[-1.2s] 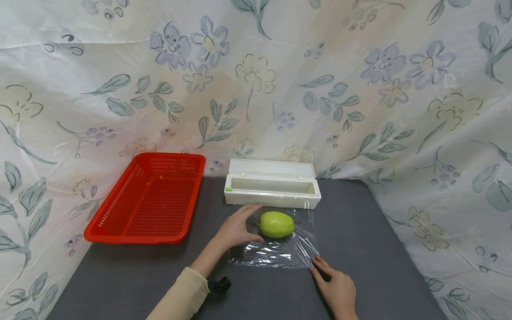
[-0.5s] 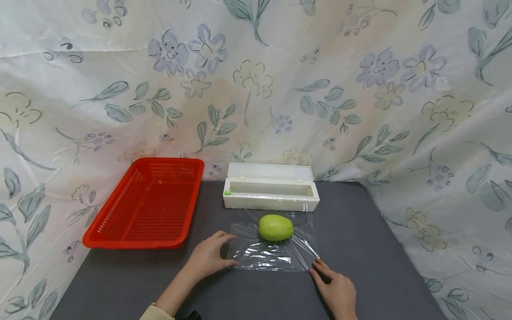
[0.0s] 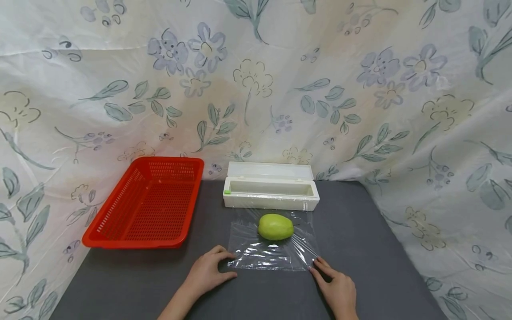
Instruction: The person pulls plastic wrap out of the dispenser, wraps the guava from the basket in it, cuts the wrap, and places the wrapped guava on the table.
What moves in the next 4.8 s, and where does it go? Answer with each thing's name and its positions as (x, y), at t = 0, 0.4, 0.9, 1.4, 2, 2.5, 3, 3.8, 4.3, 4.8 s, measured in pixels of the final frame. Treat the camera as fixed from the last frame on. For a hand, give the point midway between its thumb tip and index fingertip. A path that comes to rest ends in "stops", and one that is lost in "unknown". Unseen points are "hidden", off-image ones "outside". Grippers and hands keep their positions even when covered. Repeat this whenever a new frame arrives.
clear plastic wrap: (272, 244) (273, 245) (273, 245) (273, 243) (273, 242) (274, 239) (275, 234) (276, 226) (276, 223) (276, 220)
left hand: (238, 269) (237, 266) (234, 263) (234, 262) (232, 259) (234, 254) (235, 244) (237, 227) (236, 216) (235, 211)
right hand: (314, 266) (317, 270) (318, 273) (321, 269) (321, 269) (324, 264) (327, 253) (327, 237) (324, 227) (323, 217)

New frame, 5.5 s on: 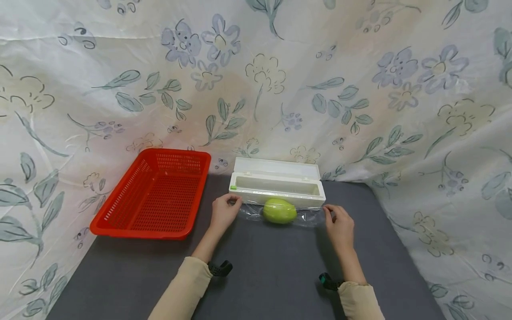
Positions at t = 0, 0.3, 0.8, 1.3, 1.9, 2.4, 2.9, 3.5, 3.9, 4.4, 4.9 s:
left hand: (243, 199) (242, 199) (244, 201) (247, 204) (252, 206) (250, 208) (254, 202) (275, 223) (273, 219) stops
right hand: (327, 208) (325, 208) (320, 211) (314, 213) (310, 214) (310, 215) (310, 215) (311, 215) (315, 215) (324, 210) (287, 219)

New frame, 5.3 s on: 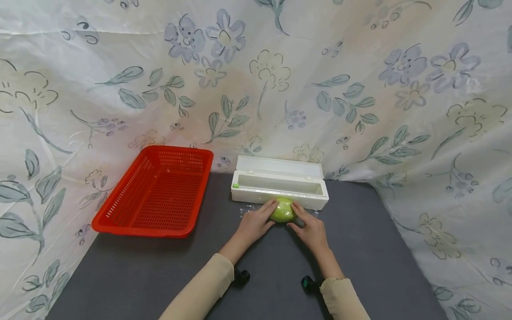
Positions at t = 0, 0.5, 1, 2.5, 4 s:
green guava: (282, 210) (283, 210) (283, 208) (285, 204) (288, 200)
clear plastic wrap: (281, 211) (283, 210) (283, 208) (285, 204) (287, 200)
left hand: (279, 213) (279, 211) (279, 206) (279, 204) (279, 200)
right hand: (292, 216) (292, 216) (294, 211) (296, 208) (301, 205)

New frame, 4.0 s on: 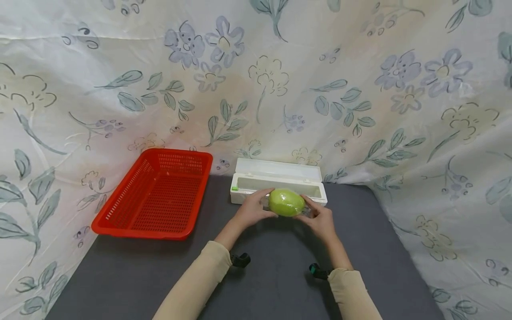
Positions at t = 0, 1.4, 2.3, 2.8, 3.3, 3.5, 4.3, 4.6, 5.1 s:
green guava: (286, 202) (290, 179) (292, 163) (296, 155) (297, 146) (297, 144) (300, 136) (299, 133) (301, 126)
clear plastic wrap: (286, 202) (289, 182) (290, 172) (292, 167) (293, 160) (294, 159) (295, 153) (295, 152) (296, 145)
left hand: (278, 202) (282, 180) (282, 164) (286, 154) (288, 146) (288, 144) (289, 136) (290, 133) (291, 127)
right hand: (299, 207) (304, 184) (306, 167) (311, 158) (312, 149) (313, 148) (315, 139) (316, 136) (318, 129)

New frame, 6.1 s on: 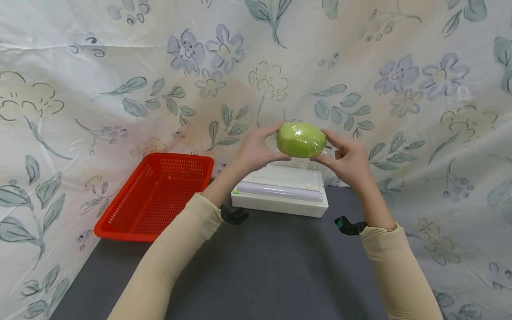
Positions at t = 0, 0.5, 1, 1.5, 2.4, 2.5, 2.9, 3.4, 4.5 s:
green guava: (302, 140) (302, 169) (296, 201) (291, 239) (282, 251) (282, 250) (282, 248) (283, 245) (281, 234)
clear plastic wrap: (297, 156) (299, 178) (293, 202) (286, 228) (279, 235) (279, 235) (279, 234) (281, 232) (280, 225)
left hand: (291, 140) (290, 168) (284, 202) (279, 241) (272, 252) (272, 251) (270, 247) (277, 245) (277, 231)
right hand: (318, 145) (321, 174) (315, 207) (308, 245) (296, 256) (296, 254) (296, 253) (299, 249) (292, 238)

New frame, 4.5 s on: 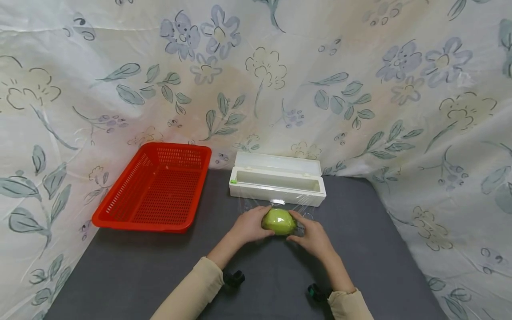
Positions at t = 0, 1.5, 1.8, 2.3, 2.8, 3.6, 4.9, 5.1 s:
green guava: (279, 222) (279, 209) stops
clear plastic wrap: (278, 214) (279, 208) (278, 205) (278, 205) (277, 205) (258, 209) stops
left hand: (275, 220) (272, 211) (271, 207) (271, 203) (274, 206) (262, 193) (237, 180) (237, 179)
right hand: (290, 226) (290, 211) (290, 209) (291, 208) (292, 208) (297, 206) (265, 191) (257, 188)

